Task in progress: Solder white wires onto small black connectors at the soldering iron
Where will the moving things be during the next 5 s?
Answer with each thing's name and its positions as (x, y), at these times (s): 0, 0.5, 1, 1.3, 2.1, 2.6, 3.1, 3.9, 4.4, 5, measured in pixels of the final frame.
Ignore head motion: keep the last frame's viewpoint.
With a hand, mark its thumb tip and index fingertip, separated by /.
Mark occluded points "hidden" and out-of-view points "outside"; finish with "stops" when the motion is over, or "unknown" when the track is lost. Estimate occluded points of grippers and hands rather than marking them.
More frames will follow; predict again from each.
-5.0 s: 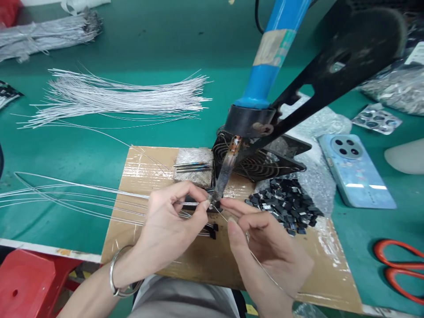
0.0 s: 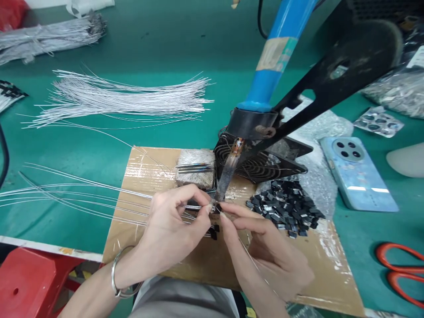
thin silver solder wire: (250, 257) (251, 260) (330, 244) (317, 242) (241, 270) (246, 264) (287, 264) (291, 272) (291, 273) (299, 288)
pair of white wires: (119, 189) (119, 191) (113, 175) stops
pair of white wires: (100, 132) (100, 132) (100, 132) (101, 142) (86, 221) (80, 228) (94, 220) (96, 218) (108, 217) (110, 216)
small black connector: (216, 208) (215, 210) (207, 207) stops
left hand: (208, 207)/(211, 214) (207, 208)/(209, 215) (151, 184)/(161, 177) (149, 160)/(156, 164) (168, 249)/(176, 237) (169, 251)/(183, 243) (198, 238)/(196, 248) (202, 233)/(199, 240) (202, 226)/(201, 234) (199, 223)/(201, 230)
right hand: (221, 224)/(228, 229) (222, 226)/(227, 233) (352, 237)/(310, 225) (333, 229)/(296, 220) (198, 250)/(198, 260) (202, 243)/(209, 261) (252, 233)/(246, 235) (255, 225)/(258, 224) (256, 230)/(253, 227) (249, 233)/(248, 233)

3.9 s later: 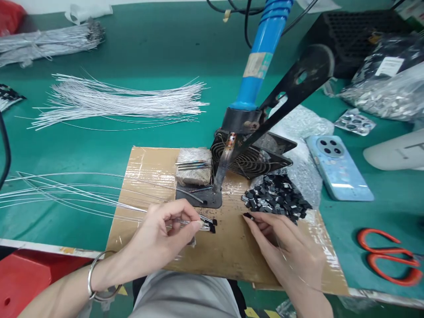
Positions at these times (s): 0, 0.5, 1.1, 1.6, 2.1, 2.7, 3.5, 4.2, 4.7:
thin silver solder wire: (284, 258) (283, 258) (291, 272) (281, 252) (268, 249) (260, 245) (256, 245) (244, 221) (252, 255)
pair of white wires: (111, 200) (120, 201) (122, 200) (125, 200) (125, 198) (129, 196) (136, 191) (133, 190) (134, 187)
small black connector: (248, 216) (245, 213) (245, 213) (241, 215) (227, 218) (218, 216) (213, 212) (211, 213) (212, 207)
left hand: (201, 224)/(199, 232) (201, 218)/(201, 226) (198, 216)/(200, 222) (199, 215)/(202, 220) (199, 215)/(201, 222) (201, 212)/(205, 218) (208, 216)/(210, 225) (207, 212)/(208, 220) (207, 208)/(209, 214)
right hand: (250, 218)/(253, 216) (251, 222)/(248, 219) (245, 225)/(245, 226) (242, 221)/(242, 217) (231, 219)/(226, 214) (223, 215)/(218, 212) (219, 215)/(214, 211) (250, 219)/(231, 199) (235, 224)/(237, 239)

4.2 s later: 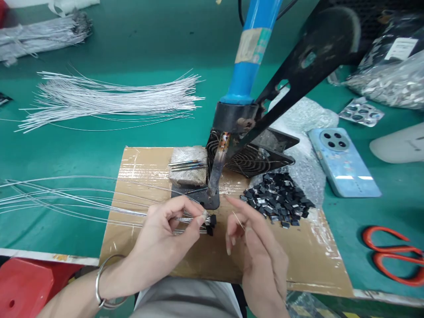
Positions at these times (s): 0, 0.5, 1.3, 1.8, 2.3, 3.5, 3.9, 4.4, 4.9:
thin silver solder wire: (241, 225) (250, 264) (246, 246) (247, 246) (247, 247) (245, 248) stops
pair of white wires: (107, 207) (108, 204) (111, 197) (111, 196) (109, 195) stops
small black connector: (207, 217) (207, 211) (209, 201) stops
left hand: (202, 216)/(203, 225) (202, 212)/(204, 219) (201, 202)/(203, 208) (200, 200)/(203, 205) (201, 199)/(203, 204) (199, 201)/(203, 206) stops
right hand: (248, 224)/(228, 202) (232, 230)/(234, 246) (226, 217)/(231, 232) (225, 217)/(231, 231) (226, 217)/(231, 230) (220, 217)/(227, 229) (221, 219)/(227, 230) (220, 218)/(225, 227) (220, 218)/(224, 226)

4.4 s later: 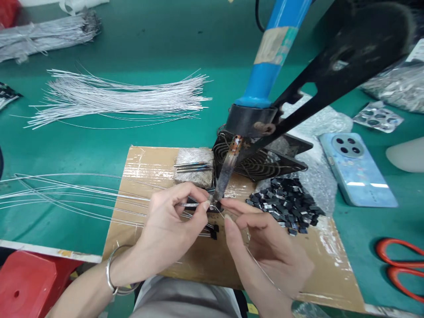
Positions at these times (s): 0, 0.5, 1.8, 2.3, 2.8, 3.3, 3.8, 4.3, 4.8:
right hand: (226, 223)/(232, 232) (226, 222)/(231, 231) (223, 221)/(228, 230) (221, 224)/(227, 229) (221, 223)/(226, 228) (221, 223)/(226, 227) (220, 223)/(224, 224) (222, 220)/(224, 228) (221, 219)/(223, 225)

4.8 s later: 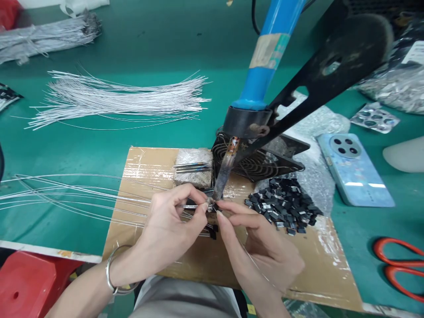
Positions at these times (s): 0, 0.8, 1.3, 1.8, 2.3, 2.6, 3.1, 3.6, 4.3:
thin silver solder wire: (249, 256) hidden hidden hidden hidden (255, 288) (254, 280) (246, 271) (255, 267)
pair of white wires: (113, 194) (108, 199) (105, 189) stops
pair of white wires: hidden hidden hidden (126, 123) (66, 169) (106, 198) (111, 203) (113, 208) (111, 215)
small black connector: (213, 207) (204, 207) stops
left hand: (206, 205)/(209, 211) (194, 216)/(199, 220) (140, 139)/(146, 133) (160, 119)/(163, 120) (139, 204)/(135, 211) (170, 242)/(166, 244) (176, 238)/(173, 244) (204, 239)/(200, 251) (203, 232)/(199, 236)
right hand: (220, 218)/(222, 224) (351, 233)/(301, 212) unknown

